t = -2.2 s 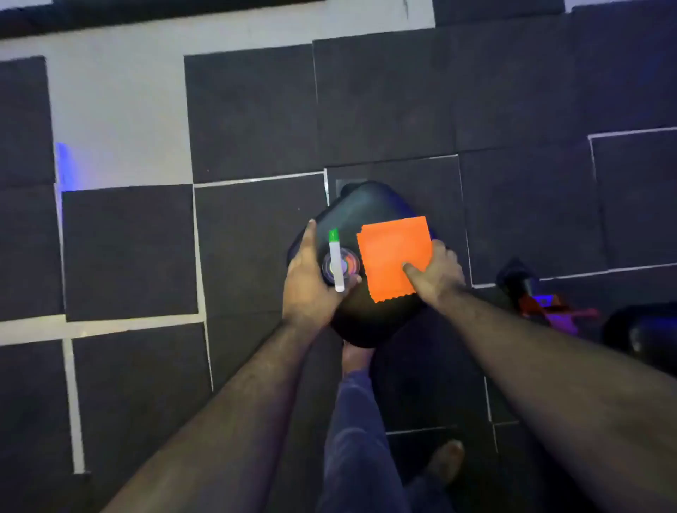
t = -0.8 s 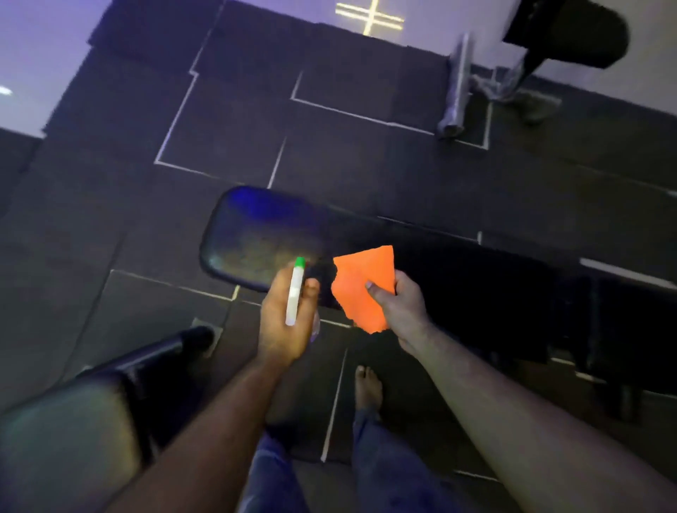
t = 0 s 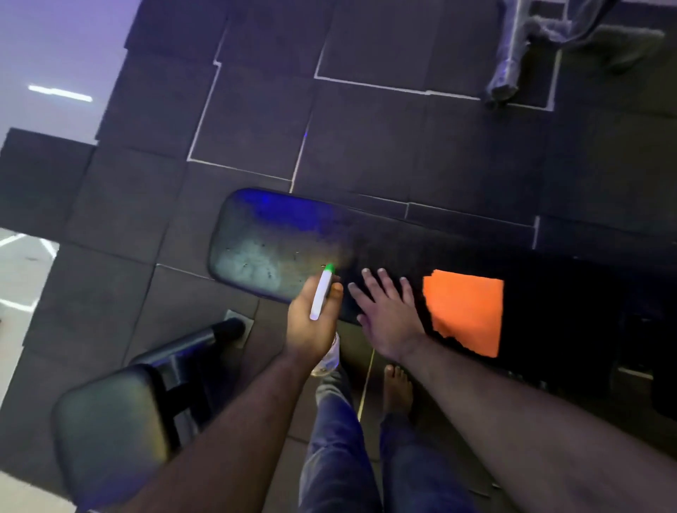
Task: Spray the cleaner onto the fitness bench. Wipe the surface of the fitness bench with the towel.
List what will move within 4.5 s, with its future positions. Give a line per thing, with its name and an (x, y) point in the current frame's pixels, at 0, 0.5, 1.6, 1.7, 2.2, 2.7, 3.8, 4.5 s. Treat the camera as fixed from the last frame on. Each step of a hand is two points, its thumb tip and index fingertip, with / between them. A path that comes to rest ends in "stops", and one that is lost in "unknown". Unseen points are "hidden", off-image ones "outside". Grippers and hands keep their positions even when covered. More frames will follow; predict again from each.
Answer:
clear spray bottle with white and green trigger: (323, 323) (252, 359) (263, 310) (264, 343) (323, 289) (336, 323) (457, 248) (474, 266)
orange towel: (465, 310) (465, 310) (465, 310) (465, 310) (465, 310) (467, 309) (474, 330) (268, 286)
left hand: (337, 285)/(339, 283) (239, 295)/(242, 317) (285, 250)/(272, 272) (291, 283)/(275, 306) (351, 238)/(333, 252) (376, 276)/(357, 293) (514, 268)/(491, 212) (254, 289)/(257, 286)
right hand: (360, 315)/(352, 282) (308, 303)/(301, 267) (345, 297)/(342, 248) (350, 305)/(350, 255) (376, 316)/(385, 272) (416, 300)/(422, 275) (478, 343)/(486, 336) (296, 288)/(303, 275)

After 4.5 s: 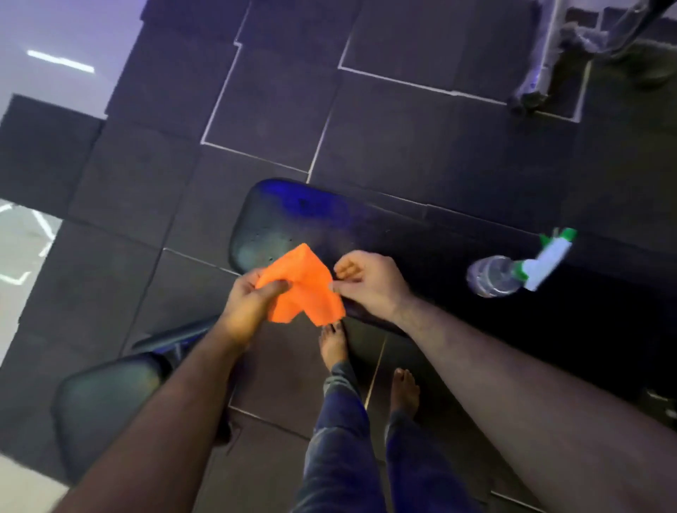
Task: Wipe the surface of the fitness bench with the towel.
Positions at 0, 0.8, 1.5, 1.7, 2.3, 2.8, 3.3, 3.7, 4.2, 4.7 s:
orange towel: (303, 286) (248, 241) (251, 210) (259, 235) (276, 208) (286, 208) (277, 254) (295, 273) (304, 239) (347, 224)
left hand: (289, 288)/(290, 284) (279, 246)/(254, 223) (275, 203)/(258, 185) (277, 259)/(274, 220) (290, 225)/(296, 192) (303, 222)/(303, 189) (301, 269)/(288, 235) (312, 293)/(309, 255) (320, 253)/(319, 219) (360, 243)/(368, 214)
right hand: (332, 289)/(339, 276) (353, 251)/(370, 217) (357, 253)/(373, 219) (357, 253)/(373, 219) (357, 253)/(373, 218) (380, 266)/(407, 232) (402, 295)/(433, 264) (402, 294)/(432, 262) (402, 293)/(433, 263) (402, 311)/(451, 281)

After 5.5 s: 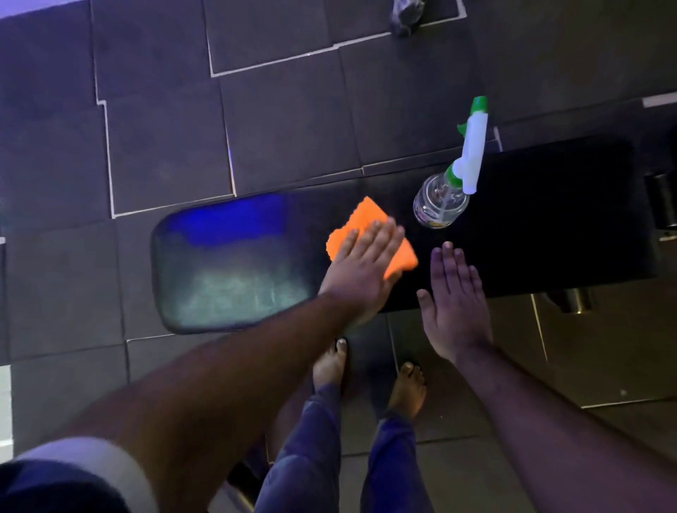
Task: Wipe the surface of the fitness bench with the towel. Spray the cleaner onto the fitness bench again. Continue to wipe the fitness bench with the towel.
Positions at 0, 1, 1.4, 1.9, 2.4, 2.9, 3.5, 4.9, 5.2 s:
clear spray bottle with white and green trigger: (451, 186) (451, 186) (452, 184) (504, 332) (557, 368) (635, 324) (544, 265) (441, 209) (295, 174)
left hand: (397, 269)/(394, 227) (403, 260)/(381, 223) (398, 244)/(384, 206) (423, 261)/(416, 220) (459, 262)/(471, 213) (475, 286)/(505, 235) (434, 227)/(441, 181) (453, 274)/(421, 225) (337, 222)/(293, 188)
right hand: (423, 289)/(441, 252) (448, 251)/(483, 214) (440, 174)/(460, 128) (483, 303)/(484, 272) (538, 318)/(537, 311) (618, 255)/(624, 267) (509, 209)/(509, 212) (429, 157)/(429, 149) (369, 254)/(381, 222)

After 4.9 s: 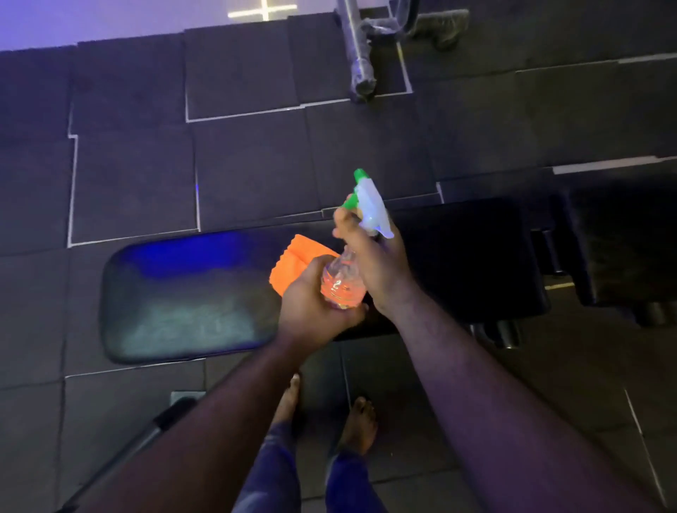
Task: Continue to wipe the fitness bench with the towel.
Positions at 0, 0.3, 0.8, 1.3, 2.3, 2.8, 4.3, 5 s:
clear spray bottle with white and green trigger: (352, 254) (238, 219) (225, 237) (220, 240) stops
orange towel: (309, 271) (305, 282) (316, 275) (389, 287) (448, 310) (466, 303) (510, 248) (425, 230)
left hand: (366, 308)/(342, 265) (274, 261)/(238, 230) (263, 271)/(229, 243) (316, 291)/(302, 283) (387, 312)/(365, 254) (378, 303)/(366, 254) (386, 314)/(371, 258) (370, 291)/(338, 241)
right hand: (335, 214)/(341, 207) (302, 289)/(315, 262) (298, 309)/(304, 262) (393, 316)/(382, 275) (433, 326)/(452, 290) (447, 320)/(476, 289) (494, 251)/(510, 224) (394, 234)/(396, 208)

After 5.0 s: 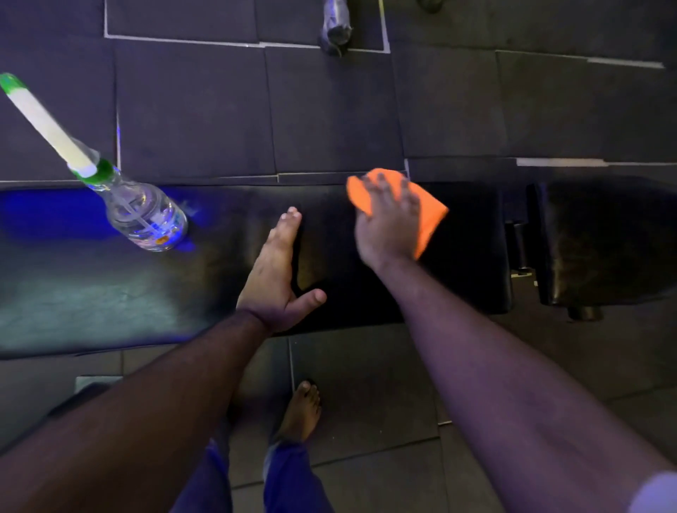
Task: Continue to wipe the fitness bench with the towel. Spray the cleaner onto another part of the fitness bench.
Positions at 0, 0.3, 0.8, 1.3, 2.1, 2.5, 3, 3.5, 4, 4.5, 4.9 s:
clear spray bottle with white and green trigger: (124, 197) (124, 197) (124, 197) (124, 197) (133, 188) (247, 233) (484, 254) (502, 231) (573, 203) (594, 249) (558, 276)
orange towel: (398, 212) (376, 283) (312, 283) (324, 256) (325, 298) (314, 302) (327, 320) stops
left hand: (329, 282)/(294, 215) (297, 254)/(266, 205) (250, 240)/(216, 202) (261, 244)/(238, 208) (141, 151)/(58, 102) (295, 177)/(295, 161) (615, 208)/(566, 228) (599, 203)/(575, 219) outside/(655, 198) outside/(657, 251) (675, 270)/(615, 273)
right hand: (362, 213)/(367, 181) (360, 315)/(348, 263) (293, 313)/(269, 270) (300, 288)/(290, 239) (304, 319)/(306, 278) (327, 308)/(330, 279) (576, 276)/(605, 260) (579, 287)/(611, 251) (608, 300)/(640, 273) (615, 321)/(653, 288) (621, 326)/(649, 292)

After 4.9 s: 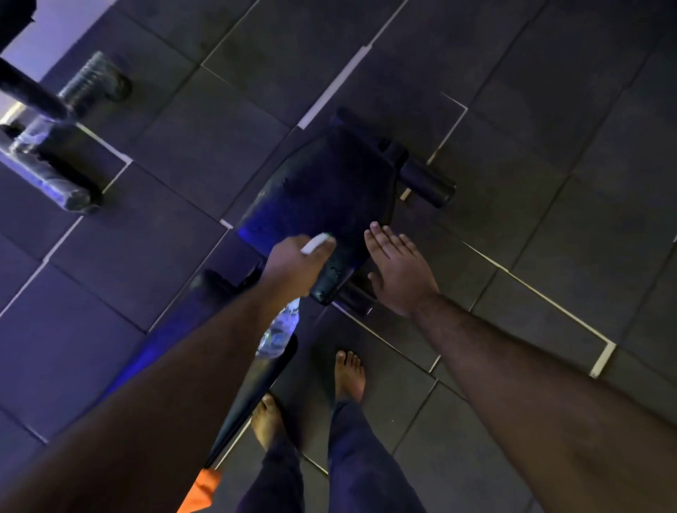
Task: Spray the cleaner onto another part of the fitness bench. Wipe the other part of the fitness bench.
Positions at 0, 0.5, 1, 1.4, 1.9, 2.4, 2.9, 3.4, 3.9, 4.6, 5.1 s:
clear spray bottle with white and green trigger: (289, 304) (229, 322) outside outside outside outside hidden hidden hidden hidden hidden
orange towel: (198, 493) (198, 493) (198, 493) (170, 486) (170, 436) (313, 232) (323, 239) (367, 188) (356, 232) (377, 176) (387, 151)
left hand: (333, 240)/(316, 266) (238, 264)/(238, 280) outside outside outside/(117, 510) (255, 316)/(247, 292) (279, 318)/(259, 276) (280, 320)/(263, 280) (277, 321)/(263, 282) (283, 327)/(266, 280) (303, 335)/(303, 279)
right hand: (375, 278)/(372, 233) (324, 327)/(310, 291) (155, 472)/(160, 416) (141, 492)/(130, 470) (136, 454)/(145, 443) (314, 274)/(291, 245) (294, 268)/(289, 232) (339, 214)/(347, 181) (328, 252)/(341, 218) (354, 174)/(373, 149) (356, 148)/(379, 125)

